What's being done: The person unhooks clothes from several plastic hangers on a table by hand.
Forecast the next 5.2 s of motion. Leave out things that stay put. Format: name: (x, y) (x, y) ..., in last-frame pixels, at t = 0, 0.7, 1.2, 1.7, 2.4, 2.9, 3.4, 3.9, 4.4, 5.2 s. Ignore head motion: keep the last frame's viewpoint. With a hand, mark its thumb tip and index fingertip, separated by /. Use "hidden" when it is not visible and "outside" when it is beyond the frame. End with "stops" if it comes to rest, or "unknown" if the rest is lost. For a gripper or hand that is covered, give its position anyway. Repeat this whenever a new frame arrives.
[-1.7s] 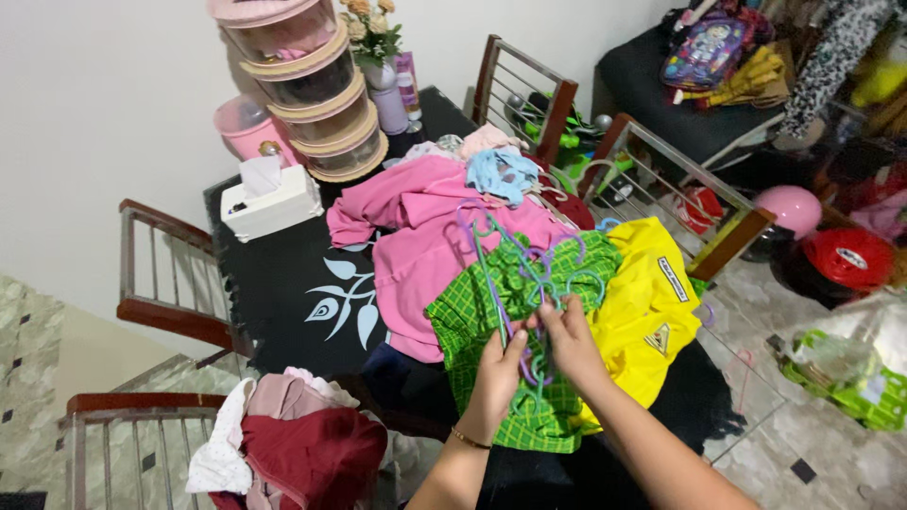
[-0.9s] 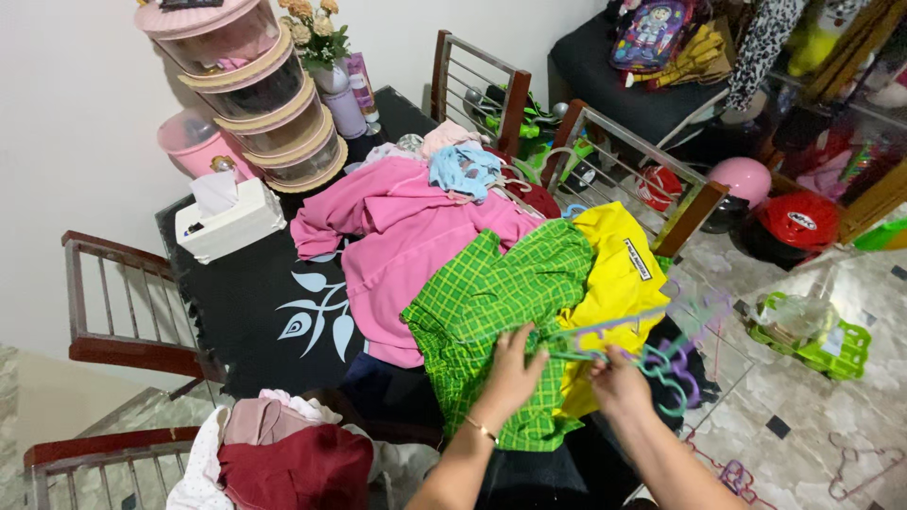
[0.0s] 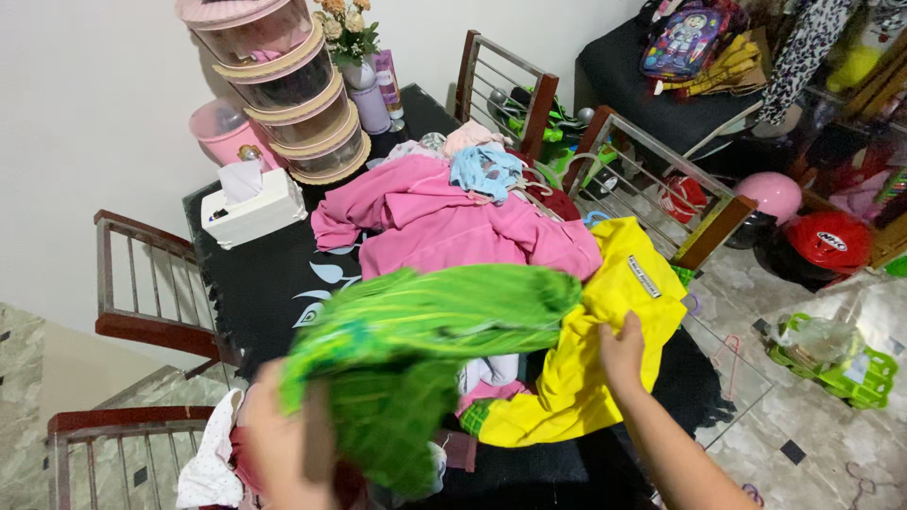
green plaid trousers: (418, 340) (336, 407) (271, 455) stops
yellow shirt with green trim: (609, 333) (515, 393) (514, 389) (529, 392) (506, 410) (510, 408) (505, 363) (474, 342) (440, 229) (430, 186)
purple plastic hanger: hidden hidden (586, 328) (535, 261) (501, 295) (502, 286) (480, 209) (364, 219) (228, 97) (148, 54)
left hand: (315, 381)/(304, 366) (344, 390)/(289, 390) (523, 393)/(517, 376) (518, 349)/(511, 339) (493, 359)/(479, 329) (495, 332)/(471, 324) (455, 313)/(443, 288) (454, 232)/(459, 222) (335, 11)/(403, 43) outside
right hand: (598, 326)/(617, 309) (575, 356)/(578, 350) (552, 363)/(553, 357) (545, 302)/(542, 309) (517, 353)/(502, 325) (511, 338)/(509, 311) (503, 257)/(504, 236) (498, 239)/(492, 196) (546, 326)/(529, 304) (561, 290)/(544, 256)

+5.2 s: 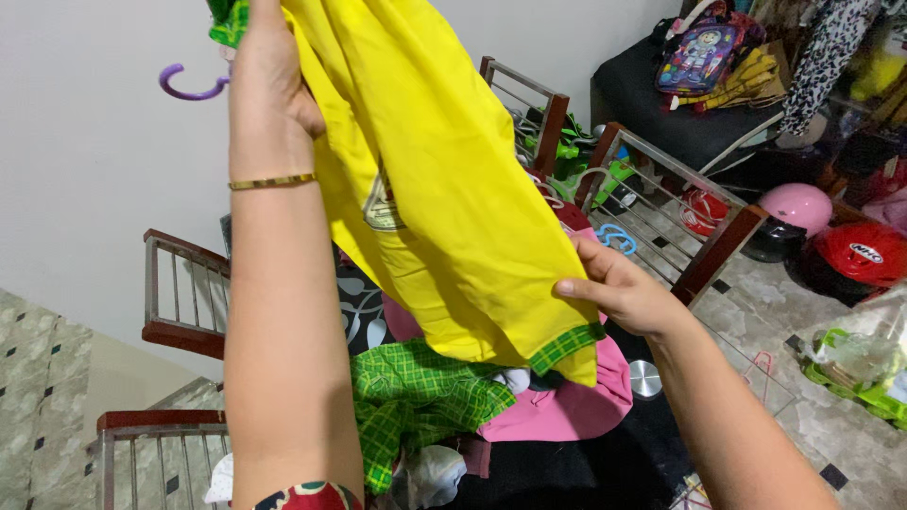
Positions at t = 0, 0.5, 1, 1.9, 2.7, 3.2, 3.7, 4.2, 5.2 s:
yellow shirt with green trim: (439, 191) (445, 184) (449, 184) (457, 198) (474, 271) (467, 255) (495, 197) (466, 220) (451, 202)
purple plastic hanger: (201, 85) (220, 80) (223, 77) (301, 122) (389, 210) (337, 205) (352, 173) (310, 176) (258, 157)
left hand: outside outside outside (368, 20)/(420, 23) (455, 180)/(472, 210) (395, 155)/(429, 159) (382, 88)/(440, 60) (334, 83)/(386, 50) (285, 55)/(349, 21)
right hand: (564, 287)/(548, 256) (568, 246)/(559, 236) (559, 245)/(568, 241) (525, 276)/(544, 275) (524, 242)/(526, 213) (522, 288)/(537, 257) (510, 275)/(536, 231) (529, 265)/(526, 265) (524, 290)/(504, 253)

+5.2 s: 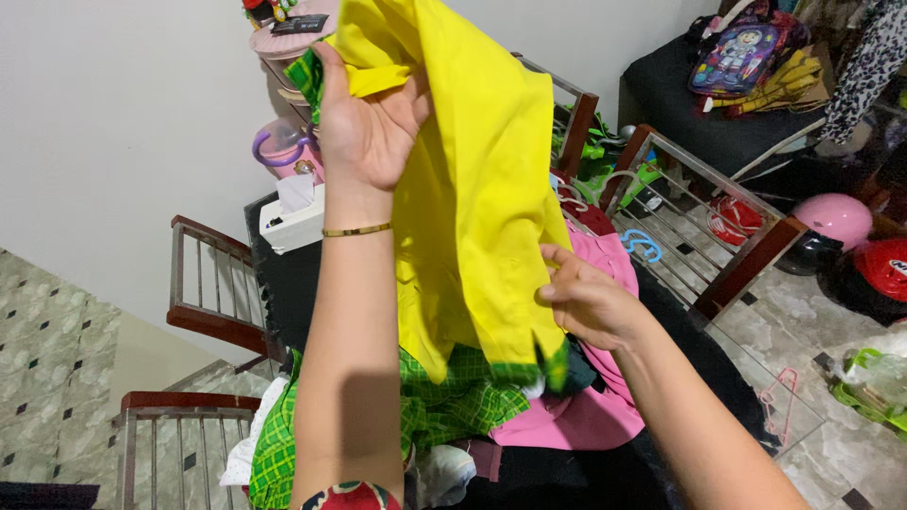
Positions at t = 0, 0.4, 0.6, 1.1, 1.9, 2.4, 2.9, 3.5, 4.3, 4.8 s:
yellow shirt with green trim: (475, 198) (473, 200) (480, 208) (487, 209) (484, 247) (476, 294) (502, 297) (508, 302) (502, 302) (491, 318)
purple plastic hanger: (286, 147) (255, 147) (255, 149) (262, 150) (439, 241) (503, 274) (648, 235) (663, 341) (670, 405) hidden
left hand: (316, 46)/(380, 13) (274, 32)/outside (275, 37)/outside (281, 40)/(345, 2) (425, 138)/(472, 140) (583, 325)/(576, 304) (470, 294)/(460, 269) (477, 284)/(473, 275) (472, 267)/(456, 262) (496, 228)/(510, 208)
right hand: (546, 291)/(526, 252) (572, 273)/(529, 251) (590, 280)/(531, 243) (612, 316)/(541, 248) (604, 251)/(606, 219) (531, 287)/(527, 272) (628, 242)/(612, 256) (666, 338)/(676, 346) (608, 321)/(620, 313) (502, 270)/(501, 235)

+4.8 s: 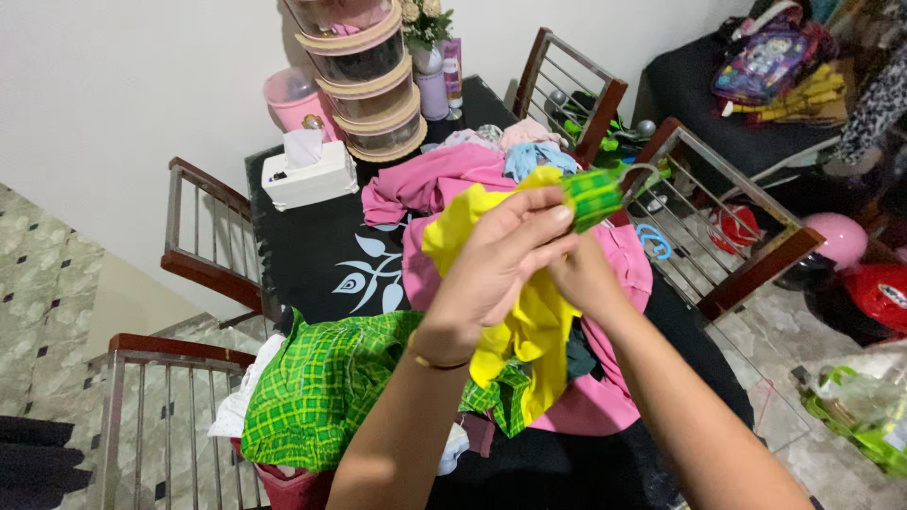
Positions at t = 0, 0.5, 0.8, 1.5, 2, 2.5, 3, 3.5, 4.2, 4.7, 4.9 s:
yellow shirt with green trim: (517, 305) (546, 220) (541, 277) (559, 287) (559, 287) (553, 305) (490, 317) (335, 363) (353, 362) stops
light blue underwear: (539, 159) (539, 159) (539, 159) (539, 159) (539, 159) (539, 159) (539, 159) (539, 159) (494, 248) (487, 344) (490, 355)
pale pink plastic hanger: hidden hidden hidden hidden hidden hidden hidden (584, 188) (532, 244) (503, 323) (525, 342)
left hand: (542, 210)/(557, 191) (489, 273)/(472, 239) (483, 246)/(496, 252) (502, 279)/(509, 257) (486, 220)/(498, 208) (509, 317)/(510, 305) (449, 313)/(449, 284) (402, 368)/(368, 321) (494, 271)/(469, 230) (454, 293)/(445, 271) (471, 317)/(460, 290)
right hand: (529, 256)/(533, 220) (592, 112)/(573, 97) (564, 185)/(562, 164) (652, 197)/(632, 203) (683, 215)/(653, 231) (568, 309)/(592, 246) (527, 293)/(511, 271) (527, 217)/(542, 190) (522, 332)/(525, 326) (529, 400)/(537, 336) (521, 363)/(526, 311)

